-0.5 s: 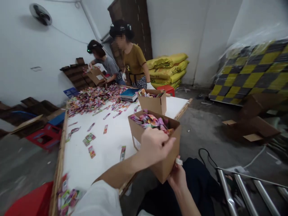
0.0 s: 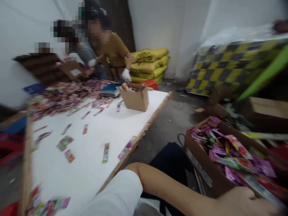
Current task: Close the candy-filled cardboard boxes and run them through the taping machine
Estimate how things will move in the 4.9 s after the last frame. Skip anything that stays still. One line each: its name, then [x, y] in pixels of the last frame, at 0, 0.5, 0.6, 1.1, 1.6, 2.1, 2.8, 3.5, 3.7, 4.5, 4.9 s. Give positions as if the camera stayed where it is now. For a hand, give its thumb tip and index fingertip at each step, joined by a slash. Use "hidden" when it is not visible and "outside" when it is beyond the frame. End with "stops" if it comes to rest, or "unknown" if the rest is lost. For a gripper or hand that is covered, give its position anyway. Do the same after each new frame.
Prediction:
candy-filled cardboard box: [200, 159] outside [276, 196] [287, 185] [273, 181] [271, 188] [273, 184] [272, 188] [275, 186] [276, 187] [277, 191]

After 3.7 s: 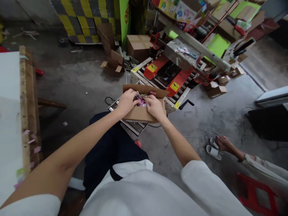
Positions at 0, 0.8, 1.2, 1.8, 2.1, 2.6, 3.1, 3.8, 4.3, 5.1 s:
candy-filled cardboard box: [144, 104] [144, 105] [143, 107] [145, 106] [145, 106] [144, 105] [146, 109] [147, 110] [150, 104] [160, 85]
left hand: [139, 101]/[137, 96] [141, 101]/[142, 101] [139, 103]/[137, 86] [145, 104]/[147, 100] [144, 101]/[142, 100] [146, 103]/[147, 101] [144, 103]/[144, 95] [141, 124]/[139, 101] [147, 109]/[145, 100] [117, 102]/[117, 99]
right hand: [146, 101]/[141, 98] [147, 101]/[144, 98] [148, 97]/[155, 88] [152, 96]/[153, 89] [153, 96]/[152, 90] [152, 97]/[152, 90] [158, 96]/[154, 95] [154, 110]/[160, 102] [154, 103]/[159, 94] [146, 97]/[153, 84]

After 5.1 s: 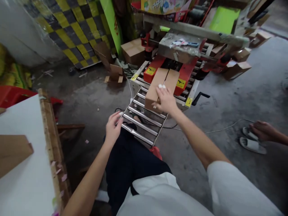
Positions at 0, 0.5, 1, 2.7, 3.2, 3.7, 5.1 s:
candy-filled cardboard box: [162, 89] [165, 80] hidden hidden hidden hidden hidden
candy-filled cardboard box: [14, 153] [14, 153] outside [152, 114] [154, 117] stops
left hand: [122, 119]/[123, 115] [11, 174]/outside outside [178, 136]/[177, 129] [133, 124]/[132, 124] [138, 116]/[135, 111] [132, 121]/[130, 104]
right hand: [152, 103]/[155, 88] [137, 142]/[133, 136] [139, 138]/[136, 132] [186, 110]/[179, 106] [176, 104]/[173, 102] [182, 103]/[181, 104] [183, 116]/[177, 102]

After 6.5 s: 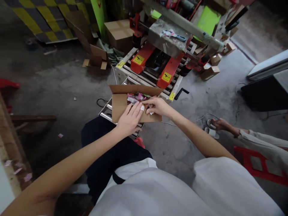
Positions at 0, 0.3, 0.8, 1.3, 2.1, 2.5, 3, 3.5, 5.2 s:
candy-filled cardboard box: [136, 104] [136, 104] [135, 108] [138, 108] [142, 99] [143, 99] [146, 74] [149, 65] hidden
candy-filled cardboard box: outside outside outside outside outside outside outside hidden [130, 115]
left hand: [141, 123]/[144, 108] [141, 121]/[141, 104] [145, 120]/[139, 106] [129, 123]/[130, 95] [136, 110]/[133, 99] [130, 102]/[131, 97] [56, 130]/[45, 123] outside [156, 115]/[160, 108]
right hand: [145, 112]/[140, 103] [147, 100]/[141, 90] [141, 112]/[138, 104] [140, 109]/[137, 104] [140, 97]/[142, 85] [128, 122]/[133, 100] [141, 81]/[150, 64] [134, 121]/[132, 113] [155, 97]/[151, 98]

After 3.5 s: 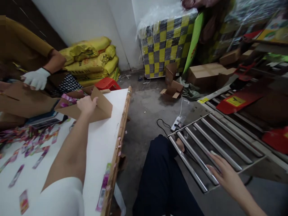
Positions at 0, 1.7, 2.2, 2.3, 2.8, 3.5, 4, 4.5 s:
candy-filled cardboard box: [86, 106] [236, 162] [261, 171] [254, 167] [235, 156] [234, 155] [234, 153] [235, 158]
left hand: [98, 97]/[90, 101] outside [209, 157]/[199, 150] [216, 162]/[205, 153] [229, 176]/[216, 162] [213, 153]/[215, 125] [216, 153]/[214, 120] [216, 153]/[215, 124]
right hand: [209, 165]/[207, 153] [278, 158]/[260, 154] [284, 181]/[274, 162] [275, 181]/[265, 162] [250, 184]/[245, 170] [243, 146]/[228, 130] [229, 140]/[223, 138] [225, 150]/[216, 143]

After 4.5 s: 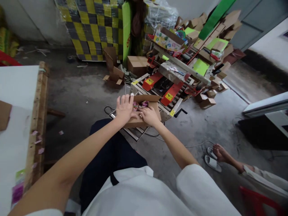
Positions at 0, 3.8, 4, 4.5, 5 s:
candy-filled cardboard box: [5, 115] [146, 114] [145, 113] stops
left hand: [137, 115]/[133, 95] [158, 123]/[158, 125] [152, 118]/[152, 119] [128, 106]/[124, 106] [139, 115]/[137, 116]

